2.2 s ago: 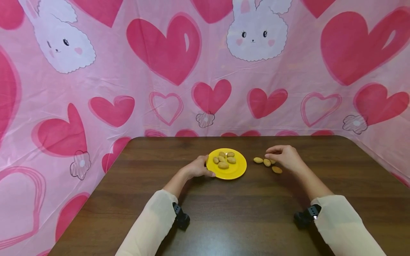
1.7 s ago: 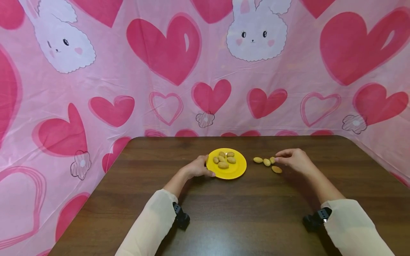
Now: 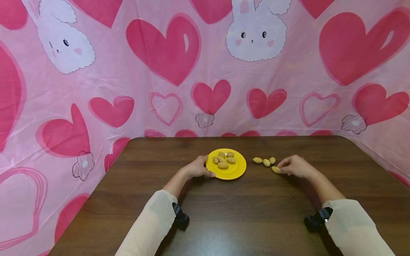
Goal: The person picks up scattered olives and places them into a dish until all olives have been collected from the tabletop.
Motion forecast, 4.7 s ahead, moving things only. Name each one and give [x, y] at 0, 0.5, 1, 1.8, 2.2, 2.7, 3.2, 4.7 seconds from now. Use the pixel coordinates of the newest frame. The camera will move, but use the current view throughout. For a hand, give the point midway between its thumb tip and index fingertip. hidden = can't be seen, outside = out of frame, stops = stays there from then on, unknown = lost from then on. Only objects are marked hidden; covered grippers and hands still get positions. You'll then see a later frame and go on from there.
yellow-green olive: [276, 170] [275, 166] [272, 163] [256, 159] [247, 158] [239, 161] [235, 164] [234, 164]
right hand: [279, 172] [278, 168] [275, 163] [259, 161] [250, 160] [241, 162] [236, 164] [235, 165]

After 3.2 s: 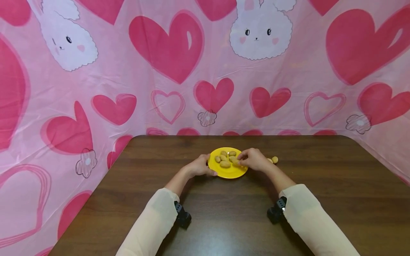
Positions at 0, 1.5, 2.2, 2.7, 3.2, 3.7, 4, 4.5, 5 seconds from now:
right hand: [238, 163] [238, 165] [240, 161] [248, 157] [257, 155] [267, 153] [272, 152] [276, 156] [276, 160]

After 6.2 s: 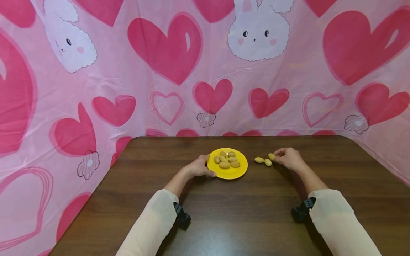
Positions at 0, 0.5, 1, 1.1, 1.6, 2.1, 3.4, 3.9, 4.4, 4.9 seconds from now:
yellow-green olive: [272, 156] [269, 155] [265, 155] [264, 155] [256, 156] [248, 157] [228, 165] [225, 169] stops
right hand: [275, 158] [272, 156] [269, 156] [267, 156] [258, 157] [251, 158] [230, 167] [226, 171] stops

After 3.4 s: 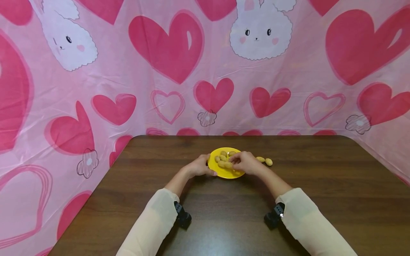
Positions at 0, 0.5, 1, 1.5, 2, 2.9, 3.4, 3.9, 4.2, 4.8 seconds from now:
right hand: [231, 167] [227, 170] [228, 171] [228, 171] [230, 168] [237, 163] [246, 159] [255, 157] [259, 158] [270, 157]

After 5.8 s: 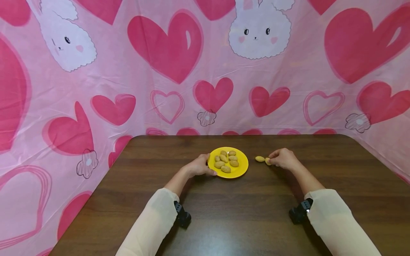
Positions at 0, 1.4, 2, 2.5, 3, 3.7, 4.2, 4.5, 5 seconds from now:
yellow-green olive: [268, 161] [261, 155] [254, 154] [249, 156] [242, 162] [236, 165] stops
right hand: [270, 162] [264, 156] [255, 156] [249, 157] [243, 161] [236, 166] stops

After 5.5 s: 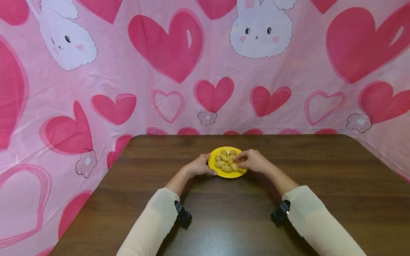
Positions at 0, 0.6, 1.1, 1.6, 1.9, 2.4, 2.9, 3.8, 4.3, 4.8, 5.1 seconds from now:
right hand: [236, 165] [244, 156] [254, 149] [262, 150] [265, 150] [264, 157] [264, 161] [261, 162] [260, 160] [260, 157] [260, 155]

